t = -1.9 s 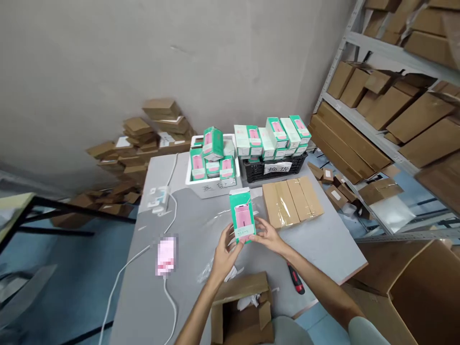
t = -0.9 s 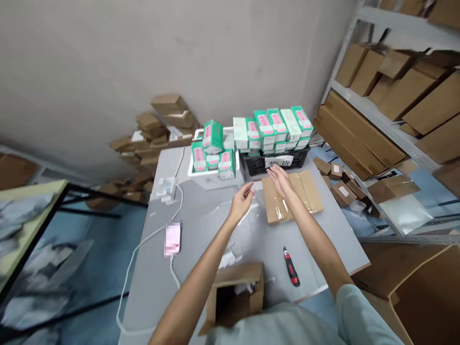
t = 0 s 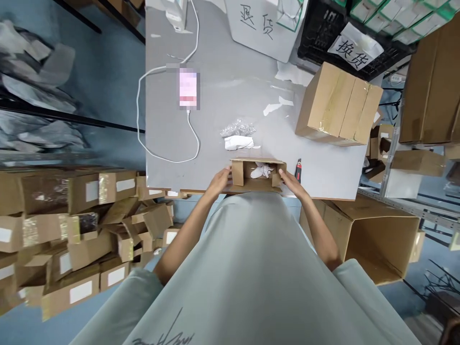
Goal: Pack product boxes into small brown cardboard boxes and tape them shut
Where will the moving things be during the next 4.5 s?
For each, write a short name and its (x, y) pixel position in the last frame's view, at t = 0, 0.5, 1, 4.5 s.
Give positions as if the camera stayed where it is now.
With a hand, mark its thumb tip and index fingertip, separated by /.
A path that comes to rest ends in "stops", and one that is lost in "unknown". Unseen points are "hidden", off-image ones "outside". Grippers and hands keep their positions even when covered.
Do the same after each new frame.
open small cardboard box: (257, 174) (259, 174) (259, 174) (114, 310)
crumpled white paper: (240, 143) (246, 142) (230, 150) hidden
clear plastic wrap: (238, 128) (238, 128) (238, 128) (118, 306)
left hand: (230, 162)/(232, 164) (252, 144)/(246, 128) (232, 151)/(229, 142) unknown
right hand: (278, 168)/(277, 170) (292, 167)/(294, 164) (268, 174)/(284, 161) (107, 291)/(118, 283)

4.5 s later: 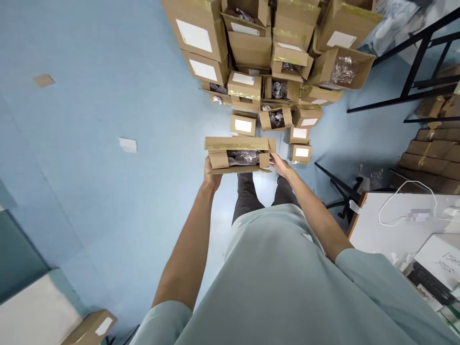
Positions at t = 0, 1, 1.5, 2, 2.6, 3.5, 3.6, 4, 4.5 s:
open small cardboard box: (239, 155) (201, 116) (210, 117) (210, 117) (210, 117) hidden hidden hidden hidden
clear plastic wrap: (243, 157) (205, 118) (211, 119) hidden hidden hidden hidden hidden hidden
right hand: (265, 149)/(261, 148) (224, 116)/(223, 118) (229, 120)/(228, 123) (246, 144)/(243, 146) (329, 266)/(320, 237) (375, 337)/(366, 318) (377, 336)/(369, 320) (394, 325)/(388, 322) (377, 297)/(370, 300)

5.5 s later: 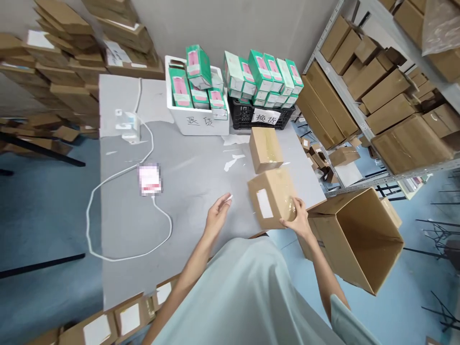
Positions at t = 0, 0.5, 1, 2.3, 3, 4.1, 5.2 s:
taped cardboard box with white label: (273, 197) (226, 216) (235, 208) (235, 208) (237, 201) (236, 205) (235, 204)
left hand: (231, 200)/(230, 194) (207, 222)/(201, 213) (220, 242)/(198, 225) (198, 225)/(202, 223) (214, 220)/(212, 215) (220, 233)/(201, 222) (202, 228)/(204, 224)
right hand: (281, 220)/(290, 197) (256, 225)/(233, 207) (261, 229)/(262, 196) (268, 199)/(262, 199) (260, 202)/(258, 201) unknown

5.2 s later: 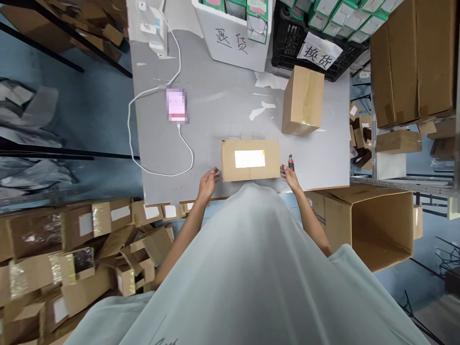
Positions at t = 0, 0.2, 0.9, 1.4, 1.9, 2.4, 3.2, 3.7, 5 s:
taped cardboard box with white label: (250, 160) (251, 160) (241, 163) (246, 159) (262, 153) (238, 160) (261, 156) (239, 160) (240, 164)
left hand: (216, 170)/(219, 168) (225, 181)/(225, 171) (213, 160)/(212, 163) (210, 158)/(215, 166) (238, 157)/(240, 159) (220, 163)/(216, 160) (233, 157)/(235, 166) (210, 166)/(207, 165) (201, 156)/(217, 160)
right hand: (280, 165)/(277, 165) (275, 174)/(274, 167) (269, 157)/(267, 161) (261, 163)/(263, 154) (273, 157)/(276, 150) (251, 160)/(257, 163) (282, 157)/(283, 149) (269, 159)/(269, 156) (268, 163)/(266, 161)

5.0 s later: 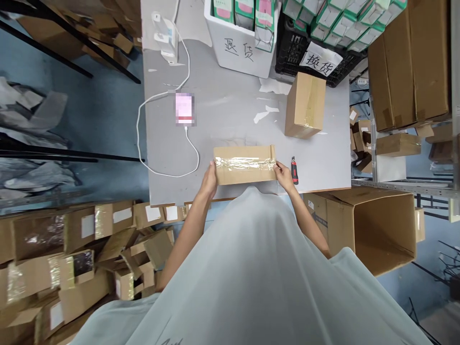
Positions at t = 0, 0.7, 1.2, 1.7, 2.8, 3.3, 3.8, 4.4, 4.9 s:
taped cardboard box with white label: (245, 165) (263, 161) (245, 162) (267, 160) (253, 159) (253, 159) (253, 159) (248, 162) (245, 163)
taped plain cardboard box: (305, 105) (305, 105) (305, 105) (305, 105) (305, 105) (323, 110) (329, 104) stops
red and black utility knife: (294, 171) (294, 171) (294, 171) (294, 171) (294, 171) (294, 171) (328, 159) (266, 145) (182, 165)
left hand: (208, 157)/(222, 160) (236, 163)/(232, 160) (220, 161)/(221, 162) (240, 159)/(241, 166) (273, 132)/(264, 120) (312, 126)/(307, 121) (302, 148)/(292, 133) (234, 172)/(225, 156) (232, 174)/(230, 154)
right hand: (272, 164)/(270, 162) (269, 166)/(274, 153) (266, 163)/(262, 157) (296, 160)/(297, 152) unknown

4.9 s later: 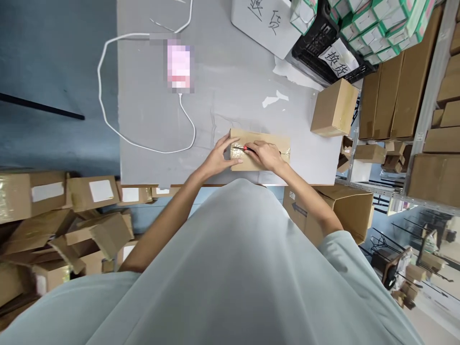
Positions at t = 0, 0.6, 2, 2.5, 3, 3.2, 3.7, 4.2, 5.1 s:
taped cardboard box with white label: (259, 151) (259, 152) (260, 151) (248, 144) (273, 151) (278, 150) stops
red and black utility knife: (251, 151) (251, 152) (299, 153) (285, 161) (309, 155) (315, 157) (268, 163) (262, 160) (263, 160)
left hand: (245, 162)/(239, 139) (245, 163)/(239, 139) (245, 140)/(234, 139) (210, 134)/(195, 136) (252, 145)/(249, 139) (251, 136)/(251, 132) (257, 144)/(255, 137) stops
right hand: (245, 151)/(244, 149) (247, 152)/(247, 152) (293, 154)/(290, 155) (278, 153)/(276, 159) (297, 150)/(300, 159) (307, 153)/(306, 157) (265, 164)/(261, 164) stops

